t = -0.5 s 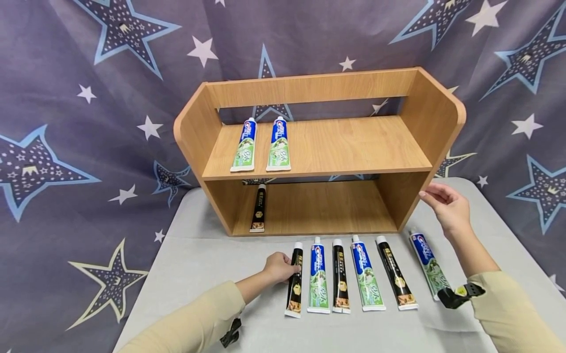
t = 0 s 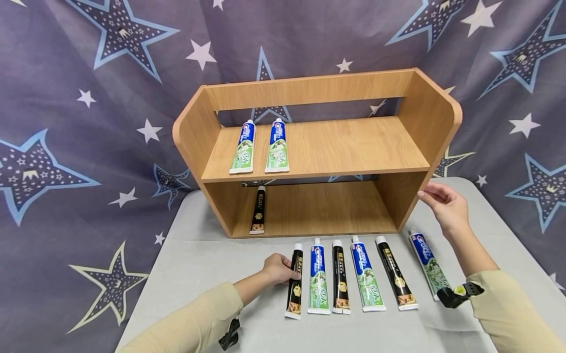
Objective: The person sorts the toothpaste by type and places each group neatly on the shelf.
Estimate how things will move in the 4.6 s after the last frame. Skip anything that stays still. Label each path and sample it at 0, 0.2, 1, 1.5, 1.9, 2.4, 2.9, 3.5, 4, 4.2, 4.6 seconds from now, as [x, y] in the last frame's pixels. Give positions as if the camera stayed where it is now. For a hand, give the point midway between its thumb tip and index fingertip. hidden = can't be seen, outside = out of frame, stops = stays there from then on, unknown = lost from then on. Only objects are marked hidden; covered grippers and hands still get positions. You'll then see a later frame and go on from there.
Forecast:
black toothpaste tube: [295, 282] [296, 283] [291, 273] [288, 244] [283, 221] [285, 206] [286, 209] [281, 209] stops
left hand: [290, 273] [291, 273] [289, 261] [285, 235] [280, 215] [276, 198] [281, 202] [274, 204] [272, 202] [272, 204] [278, 209]

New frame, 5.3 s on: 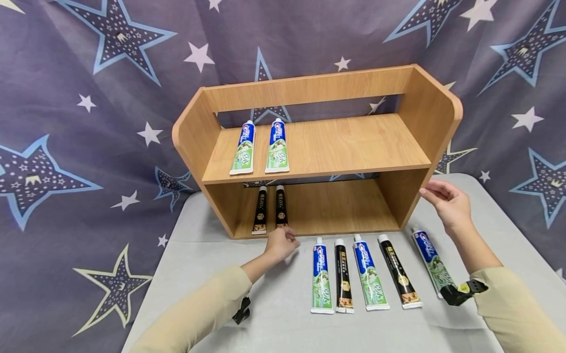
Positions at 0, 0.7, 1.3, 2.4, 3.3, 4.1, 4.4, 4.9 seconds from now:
blue and green toothpaste tube: [321, 277] [321, 277] [322, 276] [320, 270] [314, 261] [312, 245] stops
left hand: [293, 239] [309, 262] [313, 266] [315, 265] [310, 255] [308, 239] [307, 236] [305, 232]

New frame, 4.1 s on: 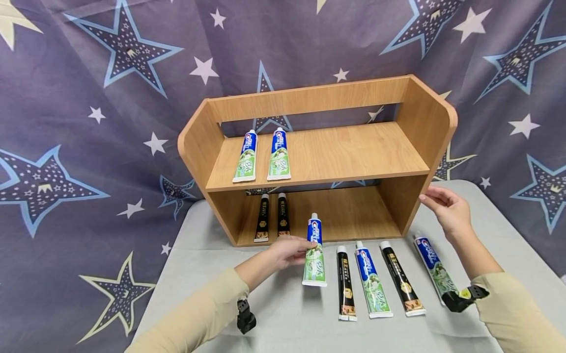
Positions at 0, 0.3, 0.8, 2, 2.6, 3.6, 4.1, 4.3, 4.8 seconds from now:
blue and green toothpaste tube: [314, 251] [314, 249] [314, 247] [318, 244] [318, 238] [333, 229] [335, 221] [335, 213] [337, 196]
left hand: [310, 245] [309, 242] [307, 237] [311, 233] [313, 226] [328, 217] [330, 207] [329, 202] [330, 186]

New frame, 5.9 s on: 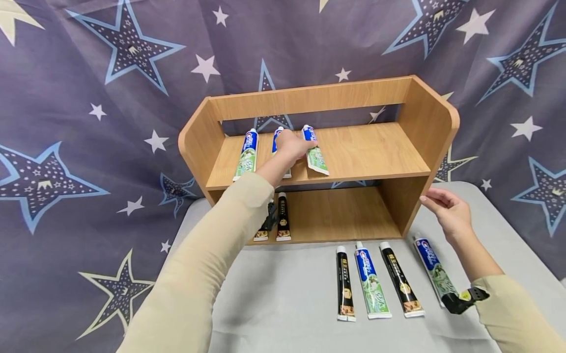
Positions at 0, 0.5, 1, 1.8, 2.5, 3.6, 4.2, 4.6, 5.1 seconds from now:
left hand: [303, 143] [306, 149] [306, 150] [291, 170] [237, 205] [204, 205] [204, 199] stops
right hand: [415, 194] [415, 195] [415, 196] [414, 196] [416, 210] [359, 245] [337, 266] [334, 270] [331, 277]

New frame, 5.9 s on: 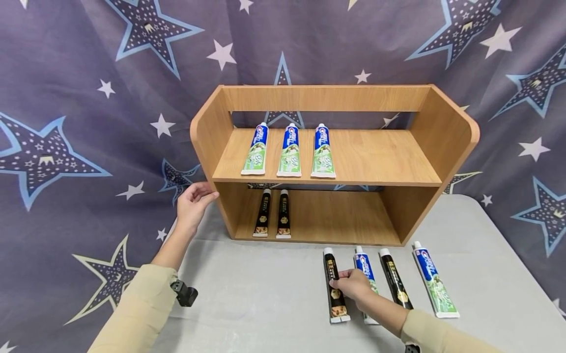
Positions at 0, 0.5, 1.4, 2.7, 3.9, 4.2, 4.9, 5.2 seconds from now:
black toothpaste tube: [334, 285] [325, 276] [320, 254] [303, 214] stops
right hand: [328, 281] [318, 271] [313, 251] [300, 211] [329, 230] [342, 240] [360, 264] [361, 268]

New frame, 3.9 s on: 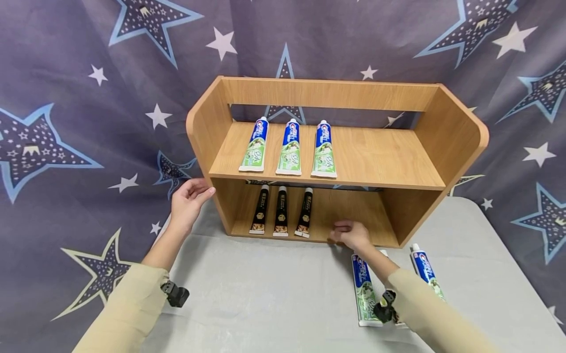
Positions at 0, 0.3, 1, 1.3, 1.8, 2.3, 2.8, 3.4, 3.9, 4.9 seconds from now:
blue and green toothpaste tube: [363, 287] [363, 287] [363, 287] [363, 287] [362, 287] [359, 288] [356, 290] [358, 287] [360, 279] [369, 266]
right hand: [328, 230] [340, 240] [358, 265] [359, 270] [357, 274] [352, 278] [349, 278] [350, 273] [351, 269] [356, 250]

